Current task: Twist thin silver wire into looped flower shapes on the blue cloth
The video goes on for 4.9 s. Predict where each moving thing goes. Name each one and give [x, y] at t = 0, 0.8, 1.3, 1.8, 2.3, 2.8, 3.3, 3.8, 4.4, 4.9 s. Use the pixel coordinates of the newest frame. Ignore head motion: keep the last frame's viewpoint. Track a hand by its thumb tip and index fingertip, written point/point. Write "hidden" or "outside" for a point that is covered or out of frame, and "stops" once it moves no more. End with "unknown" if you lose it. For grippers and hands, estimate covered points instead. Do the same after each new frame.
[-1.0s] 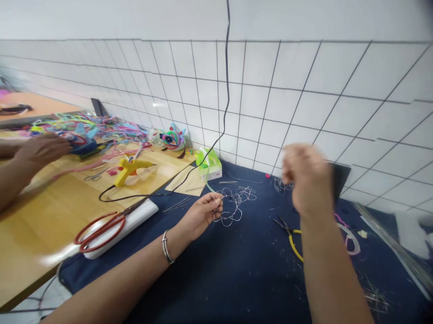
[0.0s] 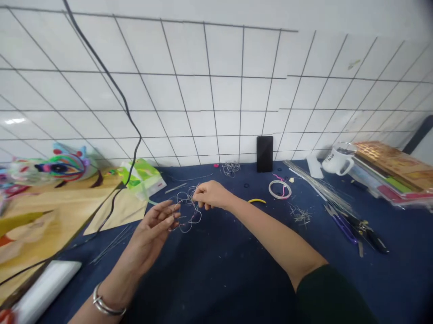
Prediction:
looped silver wire flower: [186, 212] [182, 218] [180, 219] [182, 224] stops
left hand: [175, 217]/[171, 202] [171, 212]/[174, 211] [170, 211]/[175, 214] [174, 213]/[180, 216] [176, 215]/[174, 208] [174, 218]/[171, 209] [169, 223]/[178, 218] [172, 228]/[181, 224] stops
right hand: [194, 199]/[195, 201] [189, 203]/[190, 207] [188, 203]/[189, 206] [186, 205]/[187, 210] [185, 205]/[186, 211] [187, 202]/[188, 208] [188, 200]/[188, 206] [186, 202]/[187, 207] [185, 208]/[185, 209] [186, 208]/[186, 209]

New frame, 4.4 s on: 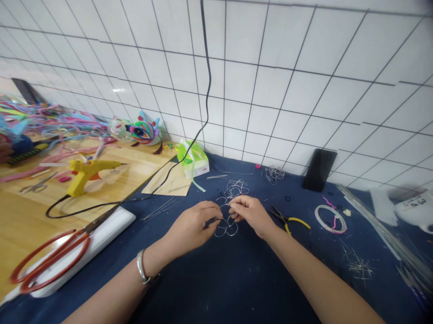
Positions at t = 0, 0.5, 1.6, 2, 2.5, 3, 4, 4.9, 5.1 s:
looped silver wire flower: [226, 218] [225, 220] [222, 217] [219, 211] [216, 209] [216, 209] [216, 210] [220, 215] [222, 217]
left hand: [216, 220]/[224, 220] [216, 221]/[223, 221] [218, 216]/[222, 216] [215, 211]/[215, 213] [214, 209]/[213, 211] [213, 212]/[215, 212] [212, 213]/[215, 215] [213, 215]/[218, 216] [213, 217]/[220, 219]
right hand: [231, 205]/[229, 206] [232, 206]/[230, 206] [229, 217]/[228, 204] [233, 207]/[235, 202] [224, 212]/[228, 204] [224, 218]/[222, 208] [228, 210]/[225, 208] [226, 221]/[226, 215] [226, 226]/[228, 218]

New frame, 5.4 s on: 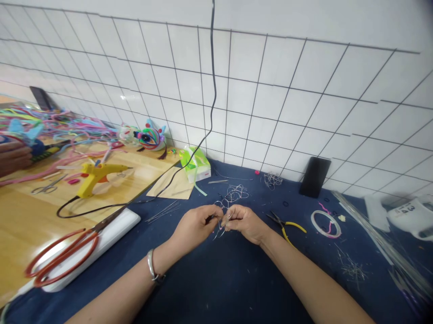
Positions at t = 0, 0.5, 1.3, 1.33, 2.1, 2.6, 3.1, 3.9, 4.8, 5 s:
right hand: [226, 227]/[228, 219] [227, 228]/[228, 220] [225, 220]/[226, 218] [224, 220]/[225, 218] [226, 226]/[221, 215] [226, 225]/[224, 215] [223, 226]/[221, 220] [227, 217]/[230, 215] [222, 220]/[223, 221] [222, 219]/[222, 220]

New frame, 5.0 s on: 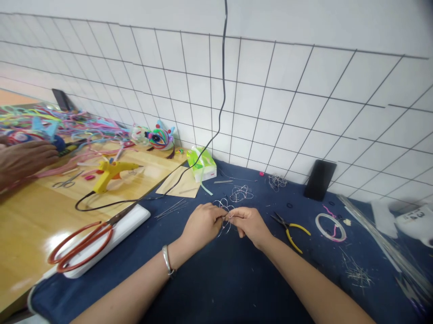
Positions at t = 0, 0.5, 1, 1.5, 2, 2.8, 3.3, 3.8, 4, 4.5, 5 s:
looped silver wire flower: [225, 217] [227, 218] [226, 217] [228, 218] [230, 219] [230, 223] [230, 217] [230, 213] [230, 212] [231, 214] [234, 209]
left hand: [221, 217]/[227, 220] [219, 217]/[226, 218] [217, 216]/[221, 217] [220, 215]/[223, 217] [221, 217]/[225, 219] [221, 221]/[227, 214] [223, 219]/[228, 214] [221, 214]/[225, 214] [222, 213]/[228, 211] [227, 217]/[227, 218] [230, 210]/[232, 205]
right hand: [229, 217]/[228, 219] [235, 222]/[230, 219] [237, 223]/[234, 219] [232, 224]/[231, 218] [232, 220]/[233, 214] [233, 224]/[230, 219] [236, 213]/[235, 217] [237, 209]/[236, 213] [236, 211]/[234, 212] [238, 211]/[233, 209] [242, 207]/[238, 204]

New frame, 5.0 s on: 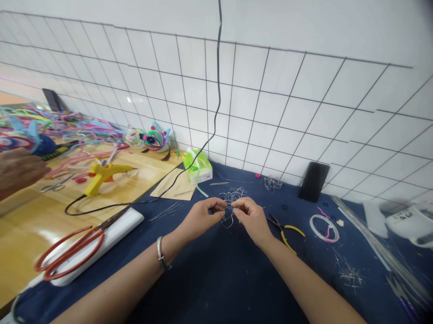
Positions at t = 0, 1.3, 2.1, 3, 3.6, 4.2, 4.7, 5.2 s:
left hand: [224, 212]/[227, 207] [230, 207]/[228, 204] [226, 206]/[226, 204] [225, 206]/[225, 208] [224, 206]/[229, 206] [226, 209]/[228, 211] [231, 214]/[232, 214] [230, 207]/[230, 206]

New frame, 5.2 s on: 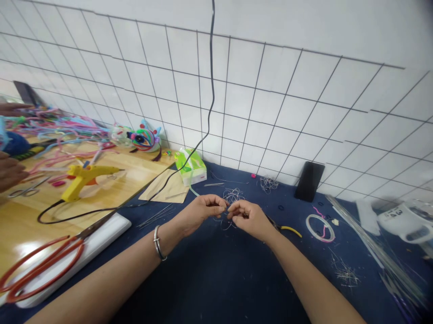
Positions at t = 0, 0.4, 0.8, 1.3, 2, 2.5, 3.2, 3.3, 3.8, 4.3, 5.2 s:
looped silver wire flower: [227, 215] [228, 212] [229, 210] [232, 216] [230, 225] [231, 226] [247, 218] [249, 218] [251, 218] [247, 215] [243, 212]
left hand: [226, 210]/[225, 209] [224, 207]/[225, 203] [225, 208]/[224, 206] [229, 219]/[230, 218] [226, 212]/[226, 212] [226, 210]/[225, 209] [227, 214]/[232, 207] [228, 215]/[233, 205] [234, 215]/[234, 209] [235, 221]/[235, 220] [235, 221]/[234, 224]
right hand: [235, 219]/[229, 213] [236, 212]/[233, 213] [236, 211]/[236, 209] [245, 217]/[237, 219] [241, 228]/[234, 229] [240, 229]/[233, 231] [246, 209]/[246, 205] [248, 208]/[247, 205] [250, 206]/[250, 205] [241, 202]/[238, 204] [240, 199]/[236, 200]

